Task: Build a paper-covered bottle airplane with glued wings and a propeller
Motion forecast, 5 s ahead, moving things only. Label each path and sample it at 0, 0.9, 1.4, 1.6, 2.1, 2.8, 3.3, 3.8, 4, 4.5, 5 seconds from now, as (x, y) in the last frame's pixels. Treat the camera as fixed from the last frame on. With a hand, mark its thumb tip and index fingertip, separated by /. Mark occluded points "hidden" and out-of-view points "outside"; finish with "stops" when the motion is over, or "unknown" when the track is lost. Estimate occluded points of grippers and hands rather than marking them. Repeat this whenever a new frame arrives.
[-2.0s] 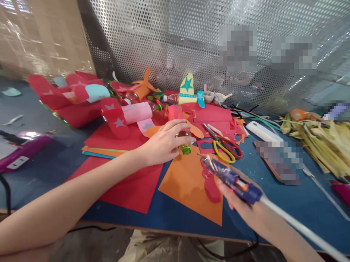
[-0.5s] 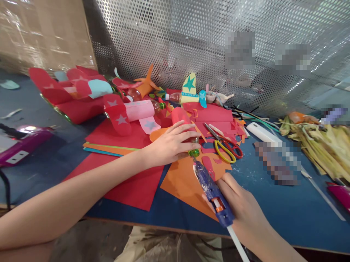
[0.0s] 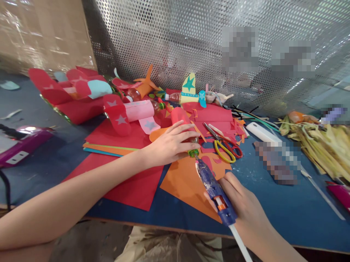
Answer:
blue hot glue gun: (216, 193) (213, 193) (214, 193) (215, 193) (215, 194) (221, 193) (220, 193) (214, 193) (213, 193) (213, 194) (225, 194)
right hand: (218, 189)/(218, 199) (213, 190)/(213, 199) (215, 191)/(214, 199) (216, 191)/(214, 199) (213, 190)/(215, 200) (218, 189)/(220, 199) (219, 189)/(220, 200) (216, 192)/(214, 200) (217, 192)/(212, 200) (213, 192)/(213, 202) (222, 192)/(225, 202)

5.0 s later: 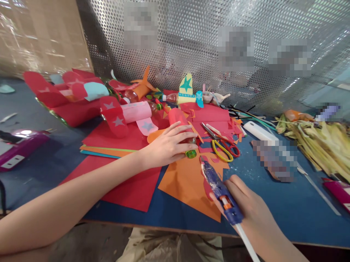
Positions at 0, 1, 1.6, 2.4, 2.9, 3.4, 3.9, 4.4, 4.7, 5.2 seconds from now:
blue hot glue gun: (221, 193) (247, 169) (251, 172) stops
red paper propeller: (207, 185) (207, 185) (211, 172) (197, 162) (194, 158) (193, 158) (193, 159) (192, 162) (190, 164) (187, 160)
left hand: (184, 153)/(196, 148) (185, 152)/(195, 147) (184, 150)/(195, 148) (189, 154)/(198, 150) (183, 152)/(199, 150) (186, 155)/(198, 151) (185, 156)/(199, 152) (182, 154)/(198, 155) (183, 154)/(197, 153) (171, 145)/(193, 139)
right hand: (220, 191)/(222, 201) (238, 175)/(245, 176) (227, 182)/(218, 180) (204, 162)/(204, 164) (199, 159)/(201, 159) (198, 158)/(199, 158) (195, 162)/(198, 158) (190, 161)/(198, 161) (189, 166)/(197, 161) (207, 164)/(207, 152)

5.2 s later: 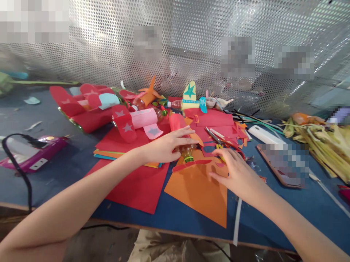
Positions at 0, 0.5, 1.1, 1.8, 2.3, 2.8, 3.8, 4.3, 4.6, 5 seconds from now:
red bottle airplane with orange wings: (180, 129) (180, 134) (182, 133) (183, 135) (197, 136) (198, 136) (206, 125) (211, 126) (214, 137) (193, 110)
red paper propeller: (192, 164) (188, 165) (191, 163) (208, 159) (230, 153) (226, 142) (235, 113) (243, 112) (247, 119) (218, 91)
left hand: (177, 149)/(198, 143) (175, 126)/(181, 124) (177, 131)/(182, 125) (169, 122)/(172, 116) (178, 136)/(178, 122) (182, 140)/(180, 125) (188, 132)/(183, 126) (189, 142)/(180, 126) (193, 154)/(185, 136) (178, 122)/(170, 118)
right hand: (211, 168)/(212, 156) (190, 164)/(188, 150) (190, 163)/(194, 151) (204, 160)/(205, 159) (227, 147)/(228, 145) (255, 160)/(255, 157) (260, 167)/(255, 161) (238, 128)/(224, 126) (236, 135)/(228, 132) (235, 134)/(228, 137)

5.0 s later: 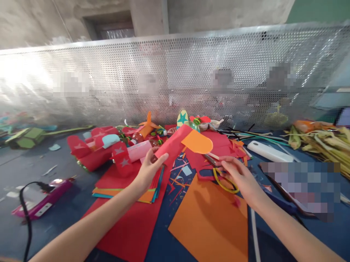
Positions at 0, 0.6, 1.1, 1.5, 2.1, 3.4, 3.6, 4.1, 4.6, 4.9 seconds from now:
red bottle airplane with orange wings: (177, 143) (175, 148) stops
red paper propeller: (200, 120) (193, 139) stops
orange paper sheet: (213, 218) (213, 218) (213, 218) (206, 234) (203, 243) (190, 190) (188, 187) (186, 190) (194, 213) (197, 210)
left hand: (167, 154)/(161, 150) (166, 158)/(161, 148) (174, 165)/(172, 156) (191, 200)/(196, 185) (192, 201)/(194, 189) (171, 162)/(174, 161) (169, 160)/(172, 158) (172, 160)/(173, 161) (181, 170)/(181, 172) (182, 170)/(182, 172)
right hand: (223, 159)/(220, 162) (207, 196)/(207, 188) (209, 195)/(207, 186) (202, 205)/(196, 199) (207, 200)/(205, 190) (209, 186)/(210, 170) (212, 194)/(208, 177) (225, 204)/(218, 201) (230, 205)/(215, 204) (230, 189)/(214, 186)

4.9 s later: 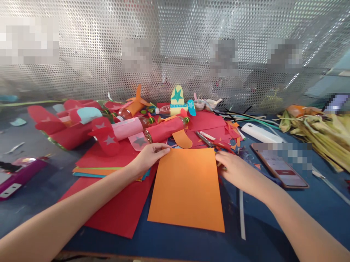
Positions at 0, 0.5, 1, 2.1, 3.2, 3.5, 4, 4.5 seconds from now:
orange paper sheet: (187, 187) (189, 201) (189, 207) (190, 204) (190, 207) (190, 206) (188, 208) (187, 208)
left hand: (174, 150)/(174, 152) (171, 164)/(174, 163) (167, 166)/(174, 171) (168, 173)/(174, 172) (179, 185)/(182, 170) (179, 183)/(181, 165) (170, 167)/(177, 168) (173, 172)/(176, 172)
right hand: (222, 167)/(206, 165) (201, 168)/(197, 166) (208, 170)/(197, 173) (218, 169)/(201, 173) (202, 172)/(186, 169) (197, 172)/(188, 165) (199, 169)/(192, 171) (200, 170)/(190, 171)

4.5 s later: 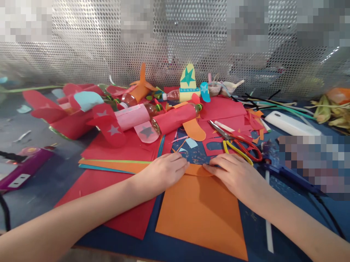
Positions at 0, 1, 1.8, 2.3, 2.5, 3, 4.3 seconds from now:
orange paper sheet: (201, 207) (201, 207) (202, 206) (202, 206) (204, 205) (187, 199) (191, 212)
left hand: (186, 169)/(188, 167) (185, 170)/(195, 165) (175, 171)/(183, 167) (178, 166)/(182, 166) (181, 157)/(186, 159) (182, 149)/(181, 147) unknown
right hand: (217, 167)/(205, 167) (223, 170)/(207, 169) (247, 185)/(232, 177) (232, 175)/(230, 175) (220, 169)/(221, 162) (214, 168)/(209, 173) (209, 191)/(220, 195)

